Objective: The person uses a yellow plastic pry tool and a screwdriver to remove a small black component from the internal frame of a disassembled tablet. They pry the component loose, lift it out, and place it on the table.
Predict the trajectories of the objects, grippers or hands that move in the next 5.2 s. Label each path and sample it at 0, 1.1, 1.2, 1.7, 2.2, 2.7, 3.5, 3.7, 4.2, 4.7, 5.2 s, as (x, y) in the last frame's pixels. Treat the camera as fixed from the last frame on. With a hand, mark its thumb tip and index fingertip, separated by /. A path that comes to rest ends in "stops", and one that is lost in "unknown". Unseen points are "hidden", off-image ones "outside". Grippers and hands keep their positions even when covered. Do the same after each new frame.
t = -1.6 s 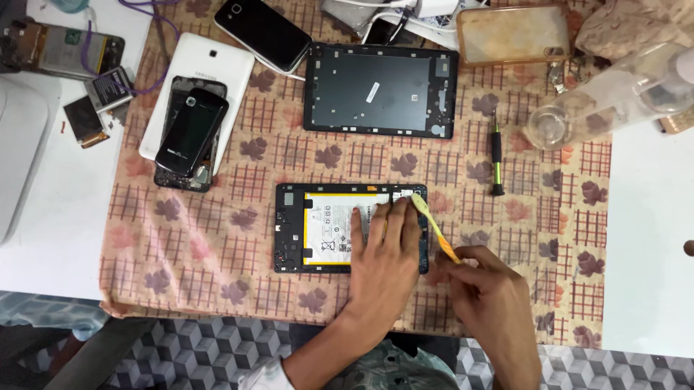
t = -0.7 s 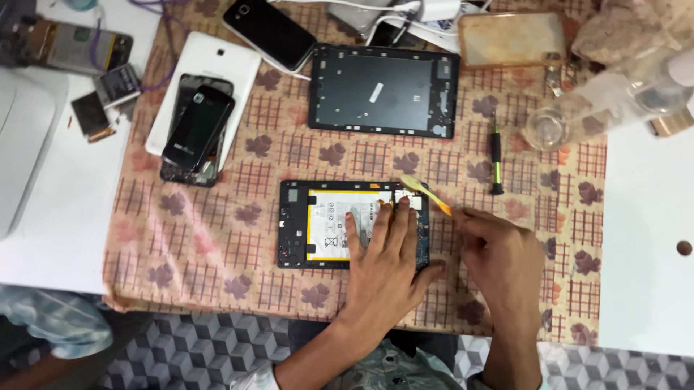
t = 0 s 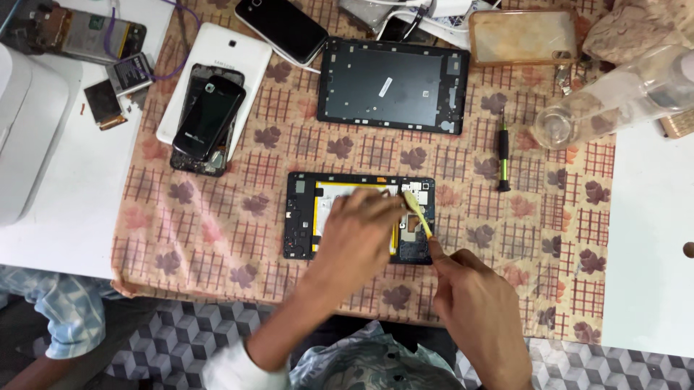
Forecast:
yellow and orange toothbrush: (425, 226) (412, 238) (411, 229) (414, 230) (433, 230) (428, 228) (457, 218) (449, 215) (452, 204) (440, 191) (429, 189)
left hand: (378, 230)/(401, 212) (388, 208)/(418, 184) (389, 213)/(415, 193) (389, 193)/(408, 185) (387, 192)/(415, 181) (383, 203)/(415, 183) (395, 196)/(416, 183) (413, 188)/(419, 180) (407, 193)/(419, 126) (412, 196)/(414, 125) (412, 198)/(414, 127)
right hand: (449, 279)/(431, 235) (416, 291)/(411, 253) (413, 282)/(417, 276) (423, 286)/(416, 248) (447, 267)/(430, 256) (442, 264)/(435, 266) (486, 254)/(481, 241) (466, 251)/(460, 223) (477, 240)/(462, 224) (476, 225)/(462, 224) (475, 220)/(452, 213)

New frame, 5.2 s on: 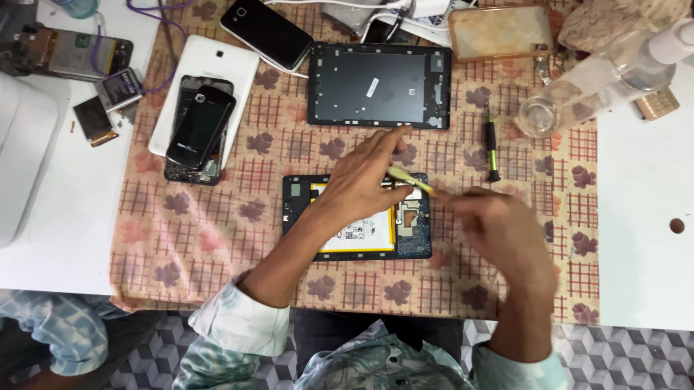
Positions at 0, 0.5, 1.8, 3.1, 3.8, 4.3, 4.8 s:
yellow and orange toothbrush: (423, 186) (434, 186) (452, 203) (454, 186) (491, 184) (495, 123) (501, 138)
black and green screwdriver: (490, 141) (490, 141) (490, 141) (490, 141) (490, 141) (468, 137) (474, 145)
left hand: (407, 196)/(404, 127) (404, 196)/(402, 127) (406, 192)/(403, 121) (401, 190)/(412, 177) (401, 188)/(408, 175) (402, 190)/(408, 179) (404, 187)/(405, 181)
right hand: (470, 214)/(446, 209) (471, 210)/(452, 198) (485, 238)/(462, 215) (462, 212)/(490, 183) (477, 198)/(489, 193) (476, 147)/(476, 145) (493, 137)/(484, 140)

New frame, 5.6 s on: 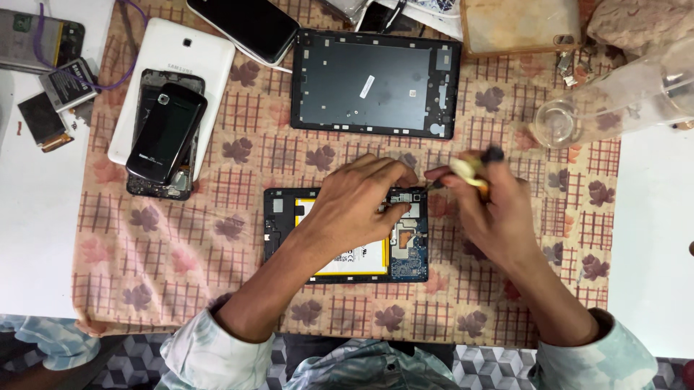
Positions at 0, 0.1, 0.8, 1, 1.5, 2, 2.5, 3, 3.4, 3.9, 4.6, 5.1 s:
yellow and orange toothbrush: (475, 180) (471, 173) (465, 162) (465, 159) (465, 155) (467, 175) (418, 277) (460, 253) (494, 196) (473, 177) (498, 171) (486, 192)
black and green screwdriver: (458, 172) (462, 163) (461, 152) (460, 154) (460, 156) (463, 166) (398, 258) (459, 216) (480, 168) (470, 166) (476, 169) (472, 180)
left hand: (404, 208)/(403, 184) (404, 206)/(406, 181) (403, 208)/(408, 196) (401, 208)/(406, 195) (400, 208)/(408, 196) (399, 205)/(407, 196) (395, 209)/(410, 202) (394, 209)/(407, 202) (399, 211)/(407, 199) (396, 210)/(413, 185) (402, 210)/(401, 206) (401, 210)/(397, 205)
right hand: (455, 178)/(463, 171) (450, 177)/(460, 175) (447, 166)/(456, 166) (449, 166)/(454, 163) (447, 167)/(448, 169) (445, 182)/(451, 165) (412, 247)/(398, 241) (427, 213)/(442, 203) (459, 179)/(456, 174) (453, 172)/(456, 159) (458, 174)/(472, 162) (449, 184)/(469, 176)

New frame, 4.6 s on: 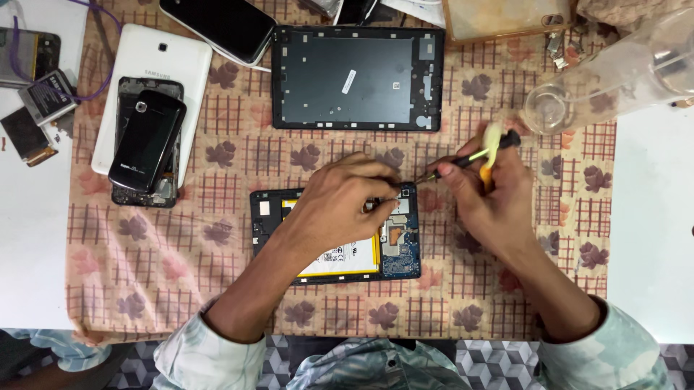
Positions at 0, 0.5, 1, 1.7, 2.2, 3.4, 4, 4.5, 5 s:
yellow and orange toothbrush: (489, 160) (477, 183) (488, 205) (475, 208) (466, 214) (434, 203) (432, 205) (432, 194) (423, 182)
black and green screwdriver: (464, 160) (463, 173) (469, 184) (464, 186) (460, 188) (410, 172) (378, 144) (381, 145) (382, 137)
left hand: (391, 204)/(391, 199) (391, 203)/(387, 198) (392, 204)/(388, 191) (390, 208)/(388, 189) (391, 208)/(391, 182) (399, 214)/(394, 181) (394, 213)/(393, 181) (392, 207)/(396, 185) (391, 208)/(391, 177)
right hand: (447, 165)/(461, 153) (439, 176)/(459, 167) (442, 183)/(456, 174) (437, 188)/(452, 175) (432, 192)/(449, 179) (414, 195)/(420, 173) (420, 189)/(410, 177) (415, 184)/(416, 166) (413, 184)/(411, 173)

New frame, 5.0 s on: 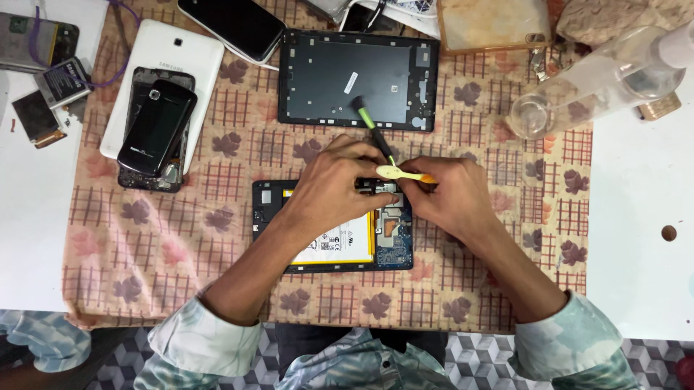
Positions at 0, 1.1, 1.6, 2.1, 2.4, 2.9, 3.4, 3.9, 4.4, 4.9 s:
yellow and orange toothbrush: (414, 177) (428, 185) (428, 180) (427, 172) (427, 181) (426, 195) (425, 192) (509, 138) (461, 150) (449, 174)
black and green screwdriver: (377, 136) (451, 100) stops
small black and silver component: (391, 196) (391, 196) (391, 196) (391, 196) (391, 196) (391, 196) (391, 196) (391, 196) (388, 188) (397, 182)
left hand: (385, 200)/(385, 171) (388, 189)/(391, 169) (385, 181)/(388, 169) (379, 187)/(389, 167) (393, 190)/(388, 168) (386, 186)/(391, 176) (383, 200)/(387, 179) (386, 213)/(385, 179) (384, 202)/(385, 176) (385, 174)/(385, 160)
right hand: (405, 178)/(403, 168) (406, 200)/(410, 175) (403, 200)/(409, 178) (401, 202)/(414, 183) (406, 199)/(408, 174) (411, 200)/(407, 169) (412, 201)/(404, 170) (484, 127)/(471, 151) (431, 152)/(438, 150) (425, 191)/(412, 160)

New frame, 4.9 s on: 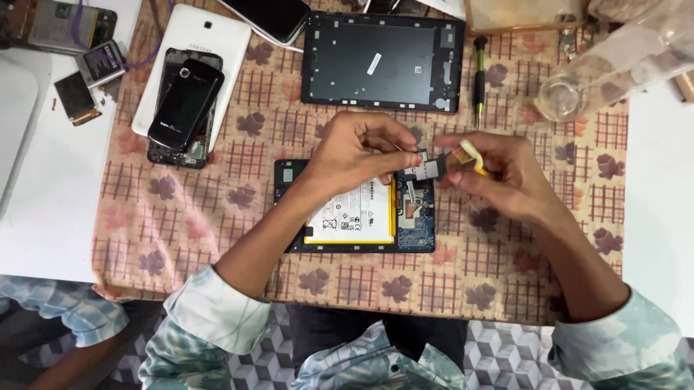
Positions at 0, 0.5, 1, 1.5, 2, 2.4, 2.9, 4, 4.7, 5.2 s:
yellow and orange toothbrush: (478, 161) (459, 159) (483, 127) (450, 164) (471, 141) (500, 115) (494, 116) (487, 124) stops
small black and silver component: (423, 168) (420, 171) (441, 153) (413, 177) (433, 159) (458, 147) (454, 150) (451, 156) stops
left hand: (411, 160)/(411, 145) (391, 199)/(413, 138) (394, 202)/(413, 140) (390, 194)/(415, 139) (394, 202)/(413, 143) stops
right hand: (452, 179)/(440, 147) (442, 178)/(436, 161) (465, 156)/(456, 141) (435, 187)/(433, 169) (453, 156)/(442, 154) (483, 144)/(471, 134) (477, 146)/(465, 139) (476, 151)/(465, 142) stops

